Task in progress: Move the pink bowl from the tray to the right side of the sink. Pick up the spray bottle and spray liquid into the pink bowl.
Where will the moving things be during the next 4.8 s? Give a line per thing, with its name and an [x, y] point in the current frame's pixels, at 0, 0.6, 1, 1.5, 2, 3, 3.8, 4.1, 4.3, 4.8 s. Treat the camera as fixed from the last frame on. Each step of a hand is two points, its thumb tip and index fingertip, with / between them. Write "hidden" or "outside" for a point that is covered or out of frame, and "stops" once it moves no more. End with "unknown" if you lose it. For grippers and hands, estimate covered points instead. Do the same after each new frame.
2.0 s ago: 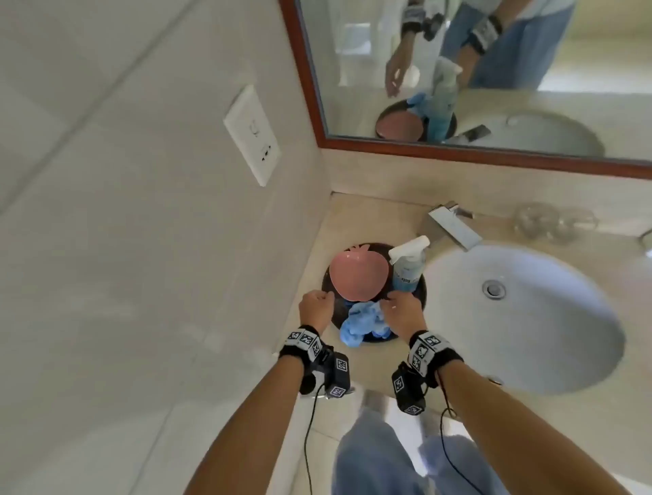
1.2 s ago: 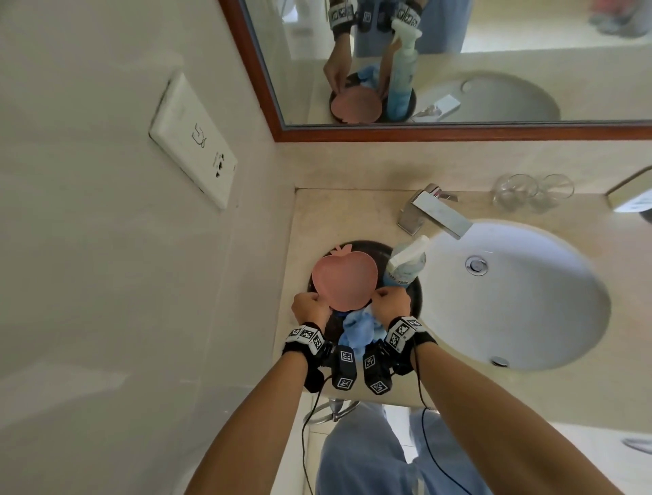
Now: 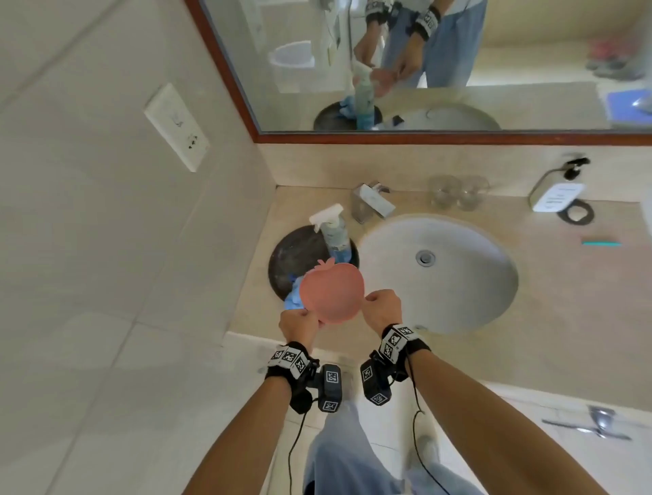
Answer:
pink apple-shaped bowl: [332, 292] [512, 324] [558, 333] [555, 334] [563, 340] stops
clear spray bottle with blue liquid: [337, 239] [337, 239] [337, 239] [337, 239] [337, 239] [352, 208] [503, 221] [533, 235] [537, 228] [536, 207]
white trigger spray head: [327, 215] [327, 215] [327, 215] [327, 215] [327, 215] [367, 156] [585, 125] [641, 139] [651, 129] outside
left hand: [312, 321]/[319, 320] [483, 341]/[492, 349] [527, 349]/[533, 355] [485, 311]/[495, 314] [338, 219]/[316, 189] [363, 235]/[344, 212] [530, 252]/[521, 227] [566, 270]/[564, 243] [568, 261]/[566, 233] [571, 238]/[571, 212]
right hand: [365, 308]/[372, 312] [550, 355]/[551, 372] [600, 369]/[595, 377] [595, 328]/[591, 331] [354, 259]/[371, 233] [344, 196]/[360, 193] [564, 152]/[596, 169] [610, 169]/[612, 185] [623, 141]/[608, 155] [624, 124]/[639, 121]

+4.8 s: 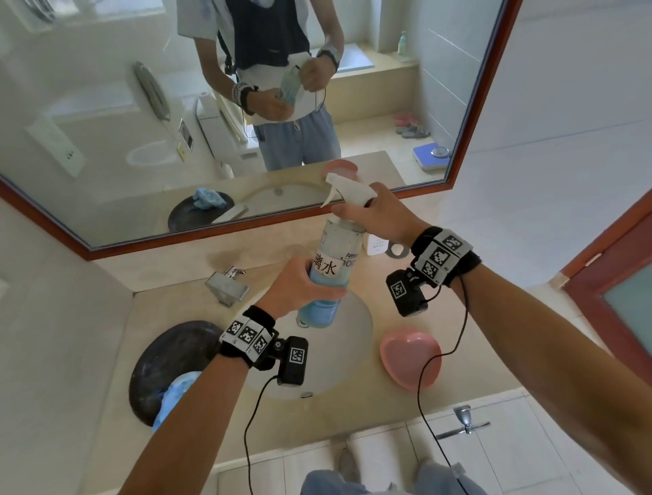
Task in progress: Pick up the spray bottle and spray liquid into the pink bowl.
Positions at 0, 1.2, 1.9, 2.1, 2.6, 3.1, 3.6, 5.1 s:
clear spray bottle with blue liquid: [330, 268] [385, 262] [413, 271] [416, 281] [394, 305] [387, 358] [380, 373] [366, 329]
white trigger spray head: [349, 190] [429, 185] [491, 189] [537, 160] [531, 183] [486, 271] [482, 277] [466, 235]
left hand: [345, 293]/[341, 272] [407, 282]/[400, 263] [437, 295]/[435, 278] [442, 307]/[438, 288] [412, 329]/[399, 309] [399, 385]/[385, 367] [390, 402]/[375, 381] [383, 355]/[367, 339]
right hand: [336, 210]/[341, 208] [423, 204]/[414, 179] [460, 212]/[458, 193] [493, 185]/[500, 166] [505, 191]/[511, 188] [468, 274]/[475, 265] [463, 278]/[470, 269] [449, 240]/[450, 232]

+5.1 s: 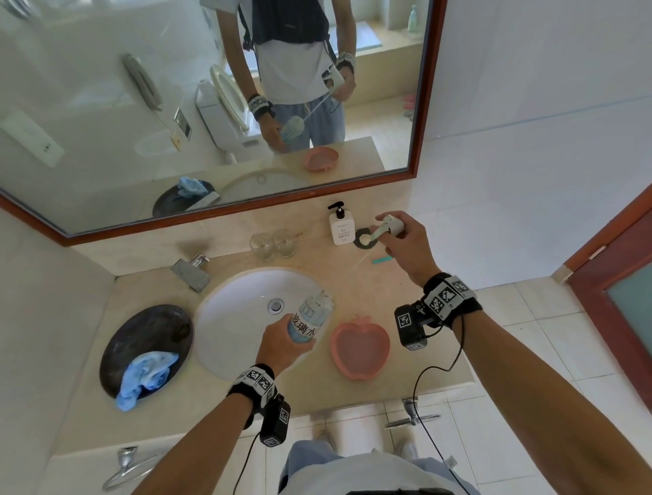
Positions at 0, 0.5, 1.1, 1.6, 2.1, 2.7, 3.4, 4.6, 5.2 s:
clear spray bottle with blue liquid: [309, 318] [320, 291] [327, 287] [329, 276] [324, 266] [327, 260] [319, 260] [327, 249] [339, 263]
white trigger spray head: [389, 227] [348, 239] [344, 225] [345, 210] [342, 203] [357, 206] [356, 212] [348, 179] [357, 209]
left hand: [316, 344]/[305, 328] [327, 318]/[315, 302] [339, 307]/[329, 291] [340, 298]/[331, 280] [337, 288]/[326, 269] [338, 283]/[325, 267] [327, 285]/[317, 268] [338, 273]/[329, 254] [352, 291]/[334, 259]
right hand: [375, 232]/[379, 224] [330, 245]/[339, 240] [342, 241]/[337, 221] [329, 221]/[344, 226] [332, 217]/[342, 220] [332, 216]/[350, 204] [375, 209]/[363, 208] [349, 200]/[346, 195] [342, 228]/[355, 230]

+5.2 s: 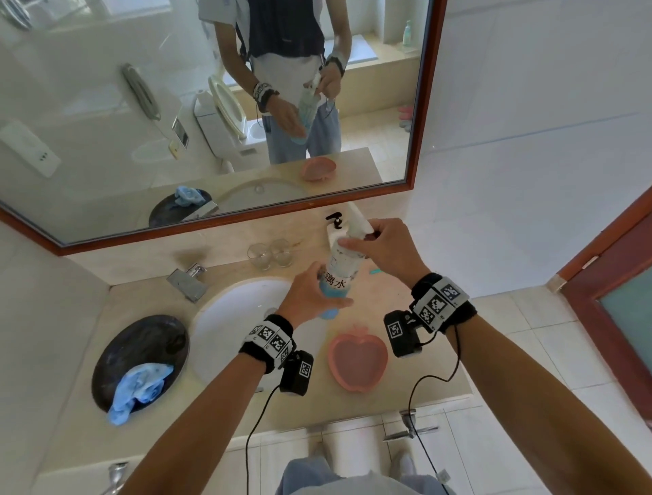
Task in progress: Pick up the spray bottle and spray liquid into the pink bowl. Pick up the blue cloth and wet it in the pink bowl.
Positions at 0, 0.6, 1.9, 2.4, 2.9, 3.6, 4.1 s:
clear spray bottle with blue liquid: [338, 275] [375, 289] [367, 286] stops
white trigger spray head: [357, 221] [377, 252] [367, 256] stops
blue cloth: [139, 388] [139, 388] [139, 388] [133, 392] [122, 368] [334, 294] [380, 343]
left hand: [352, 303]/[334, 271] [313, 324]/[304, 304] [115, 404]/[105, 399] [73, 457]/[63, 444] [108, 392]/[97, 380] [334, 315]/[332, 304] [334, 341]/[329, 342]
right hand: [342, 241]/[355, 243] [366, 268]/[381, 272] [143, 381]/[164, 348] [119, 411]/[127, 378] [132, 363]/[135, 350] [331, 283]/[333, 278] [375, 345]/[376, 333]

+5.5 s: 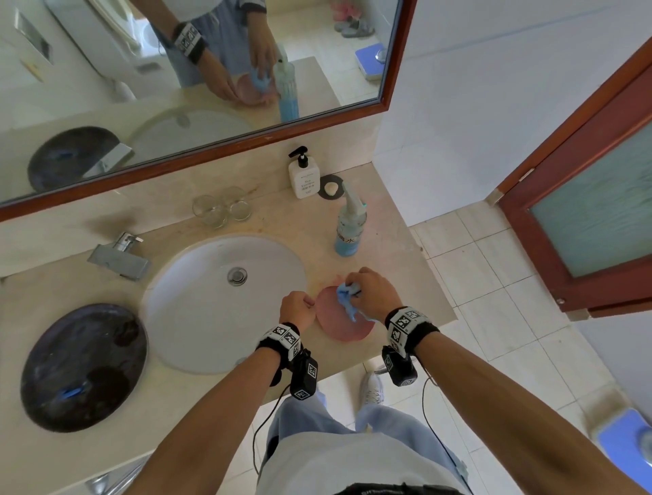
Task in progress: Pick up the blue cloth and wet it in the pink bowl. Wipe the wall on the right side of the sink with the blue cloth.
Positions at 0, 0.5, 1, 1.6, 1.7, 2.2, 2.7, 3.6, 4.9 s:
blue cloth: [349, 299] [384, 303] [482, 266] outside outside outside outside outside outside
left hand: [311, 308]/[313, 307] [313, 289]/[316, 282] [449, 287]/[437, 281] outside outside outside outside outside outside
right hand: [354, 296]/[349, 293] [387, 298]/[383, 293] [487, 253]/[493, 242] outside outside outside outside outside outside

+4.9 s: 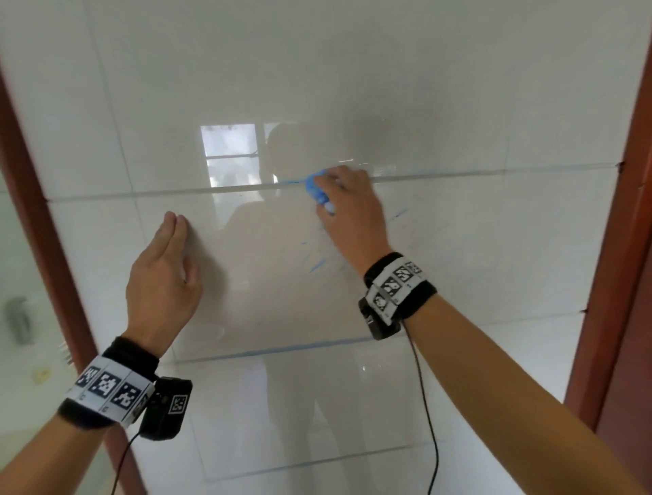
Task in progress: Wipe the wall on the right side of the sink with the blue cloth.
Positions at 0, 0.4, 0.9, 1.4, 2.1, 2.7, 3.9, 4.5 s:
blue cloth: [320, 190] [321, 172] [309, 165] [462, 168] [377, 176] [258, 173] [404, 172] [509, 175]
left hand: [185, 264]/[178, 220] [185, 267]/[183, 224] [191, 267]/[191, 224] [300, 254]/[304, 208] [246, 258]/[219, 210] [184, 272]/[171, 225] [292, 262]/[286, 218] [339, 271]/[329, 230]
right hand: [327, 209]/[320, 189] [323, 187]/[317, 169] [312, 178]/[308, 168] [459, 163]/[461, 154] [371, 184]/[379, 175] [276, 195]/[263, 179] [408, 176]/[407, 175] [503, 165]/[507, 160]

